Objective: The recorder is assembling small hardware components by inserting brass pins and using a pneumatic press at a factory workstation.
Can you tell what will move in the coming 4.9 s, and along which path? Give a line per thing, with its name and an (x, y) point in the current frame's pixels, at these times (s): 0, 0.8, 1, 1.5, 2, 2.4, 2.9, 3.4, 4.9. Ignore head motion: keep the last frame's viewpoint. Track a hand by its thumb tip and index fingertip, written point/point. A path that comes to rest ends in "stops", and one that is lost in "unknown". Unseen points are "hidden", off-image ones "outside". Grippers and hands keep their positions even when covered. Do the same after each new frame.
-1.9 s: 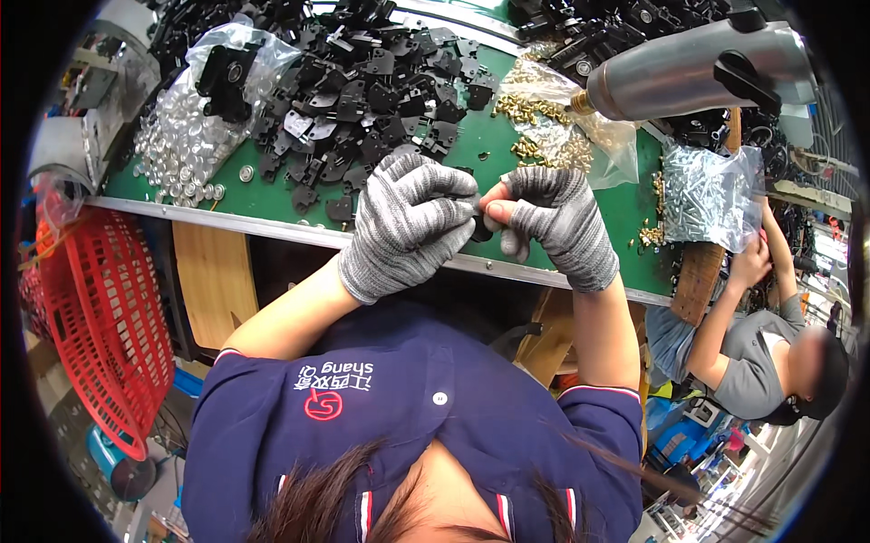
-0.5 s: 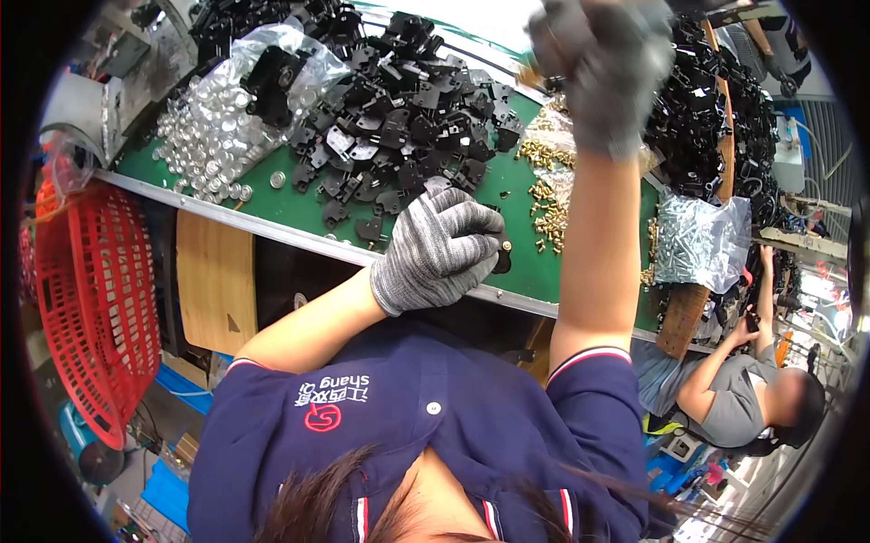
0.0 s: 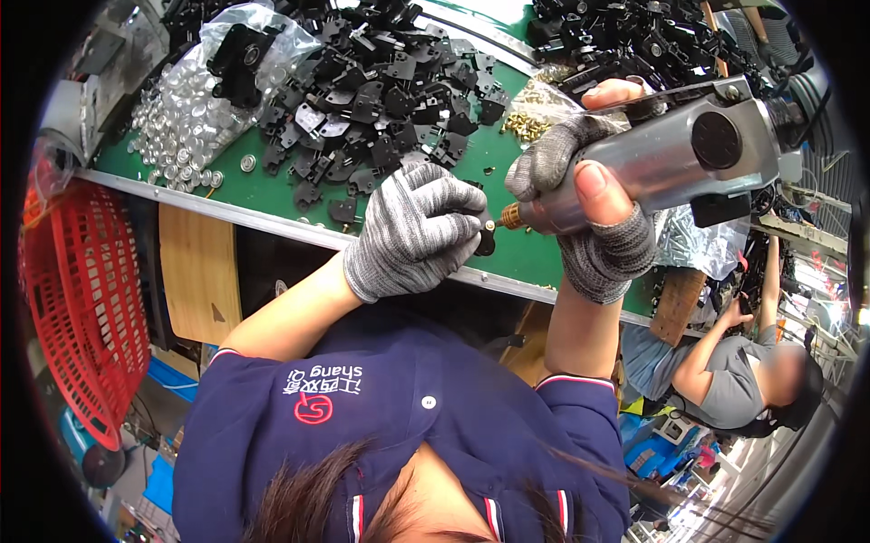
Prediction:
silver pneumatic screwdriver: (652, 160) (643, 164) (648, 160) (650, 168) (645, 161) (670, 162) hidden hidden hidden
black latch assembly: (483, 236) (481, 237) (482, 236) (481, 238) (480, 240) (480, 238) (607, 142) hidden hidden
left hand: (469, 238)/(471, 231) (466, 239)/(471, 230) (466, 239)/(472, 228) (465, 239)/(470, 230) (464, 239)/(468, 232) (467, 236)/(472, 227) (419, 164)/(423, 145) (418, 181)/(428, 165) unknown
right hand: (563, 162)/(586, 82) (568, 178)/(579, 95) (577, 167)/(584, 93) (574, 183)/(599, 90) (545, 200)/(570, 101) (568, 182)/(579, 93) (604, 161)/(625, 135) (691, 72)/(728, 66) outside

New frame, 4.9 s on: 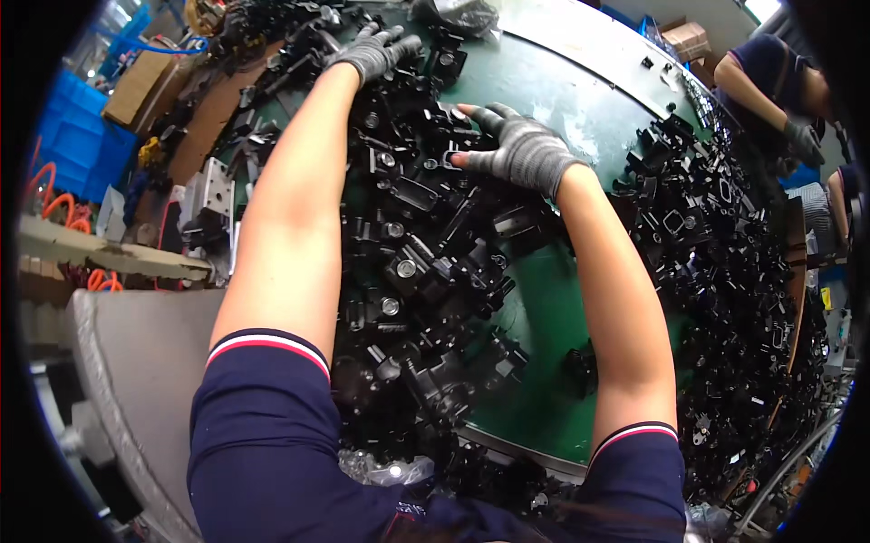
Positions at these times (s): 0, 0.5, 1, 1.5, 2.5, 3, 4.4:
black latch assembly: (421, 531) (421, 531) (421, 531) (421, 531) (421, 531) (395, 509) (535, 539)
heap of black latch parts: (415, 231) (428, 275) (421, 325) (439, 359) (410, 299) stops
left hand: (414, 46)/(394, 23) (440, 136)/(453, 112) (443, 216)/(465, 191) (493, 332)/(539, 285) (499, 538)/(513, 536) (404, 510)/(395, 495) (526, 527)/(551, 522)
right hand: (455, 165)/(470, 107) (491, 278)/(503, 200) (497, 390)/(504, 313) (488, 404)/(509, 343) (533, 526)/(548, 513) (533, 526)/(551, 518) (560, 522)/(568, 511)

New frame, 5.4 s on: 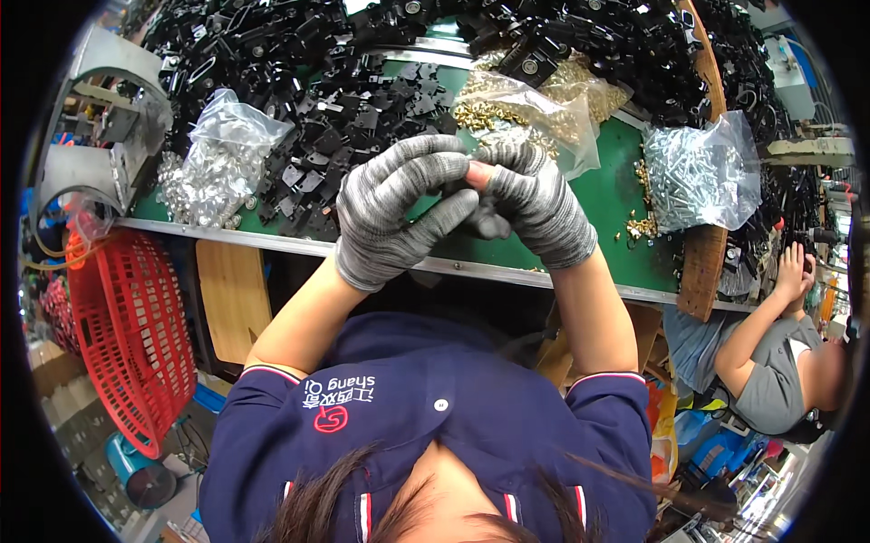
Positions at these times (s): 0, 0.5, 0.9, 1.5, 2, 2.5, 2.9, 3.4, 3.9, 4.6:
silver pneumatic screwdriver: outside outside outside outside outside outside outside (568, 151) (586, 150) (583, 139)
black latch assembly: (462, 217) (472, 226) (471, 227) (470, 222) (455, 214) (454, 228) (481, 225) (481, 230) (484, 231) (478, 236)
left hand: (466, 197)/(459, 163) (463, 233)/(469, 211) (467, 231)/(473, 214) (452, 228)/(459, 222) (449, 230)/(453, 225) (450, 233)/(456, 228) (478, 231)/(481, 222) (472, 237)/(474, 228) (472, 237)/(476, 228) (466, 232)/(471, 224)
right hand: (468, 162)/(458, 192) (469, 193)/(470, 185) (476, 189)/(475, 179) (470, 168)/(467, 167) (464, 213)/(463, 214) (461, 226)/(461, 214) outside (511, 160)/(551, 76) (493, 177)/(535, 100) (486, 185)/(496, 108)

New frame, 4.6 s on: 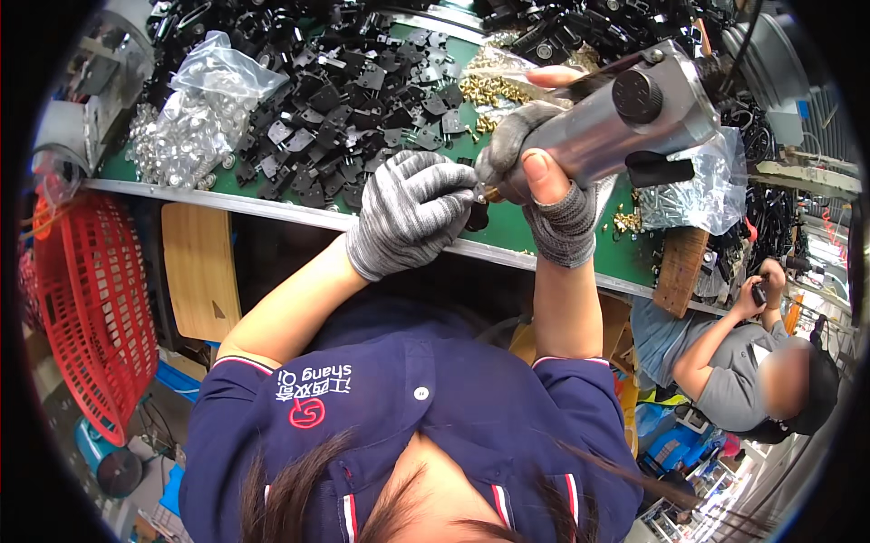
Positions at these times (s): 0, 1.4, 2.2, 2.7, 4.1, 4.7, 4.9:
silver pneumatic screwdriver: (618, 125) outside stops
black latch assembly: hidden (473, 112) (441, 195) hidden hidden hidden hidden
clear bag of silver caps: (201, 115) (201, 115) (201, 115) (201, 115) (208, 120) (179, 118) (199, 121)
left hand: (463, 205)/(471, 197) (469, 154)/(501, 66) (419, 184)/(433, 160) (506, 139)/(509, 102) (133, 156)/(127, 139) (103, 142)/(101, 123) (120, 137)/(122, 117)
right hand: (513, 155)/(528, 81) (505, 150)/(527, 76) (465, 153)/(475, 120) (530, 122)/(533, 106) (527, 120)/(534, 98) (438, 98)/(446, 80) (409, 63)/(418, 48)

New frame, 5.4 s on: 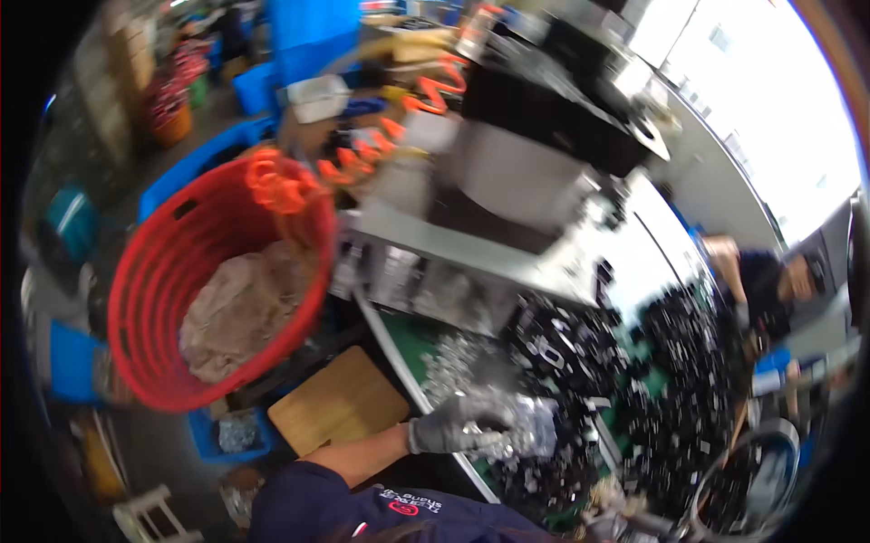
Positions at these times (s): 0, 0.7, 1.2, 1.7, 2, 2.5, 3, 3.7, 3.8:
left hand: (501, 445)/(509, 433) (546, 520)/(557, 519) (547, 503)/(557, 502) (540, 512)/(551, 512) outside outside outside stops
right hand: (583, 498)/(594, 487) (567, 491)/(572, 484) (561, 485)/(562, 478) (565, 508)/(571, 501) outside outside outside outside outside

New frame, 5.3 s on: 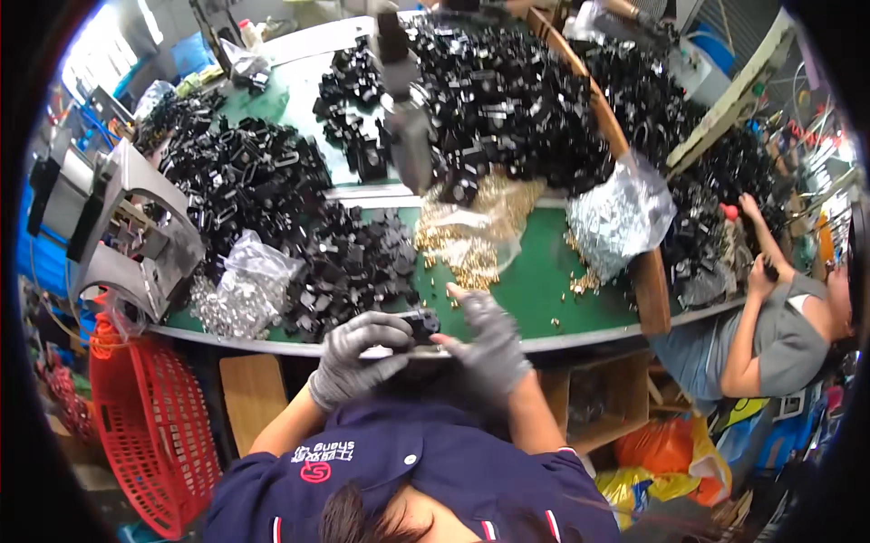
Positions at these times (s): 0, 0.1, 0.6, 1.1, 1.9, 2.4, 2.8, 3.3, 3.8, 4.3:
silver pneumatic screwdriver: (405, 125) (405, 125) (405, 125) (405, 125) (405, 125) (405, 125) (396, 126) (384, 128) (432, 214) (417, 229)
black latch assembly: (415, 330) (406, 328) (428, 308) (433, 317) (441, 315) (454, 318) stops
left hand: (409, 362)/(410, 348) (390, 332)/(387, 317) (397, 310)/(393, 296) (419, 312)/(416, 299) (421, 314)/(414, 303) (424, 316)/(419, 306) stops
right hand: (446, 333)/(462, 294) (412, 326)/(428, 277) (426, 318)/(429, 279) (422, 326)/(432, 300) (435, 280)/(436, 281) (430, 307)/(431, 304) (406, 166)/(421, 127) (364, 151)/(383, 113) (413, 236)/(419, 194) (410, 264)/(401, 220)

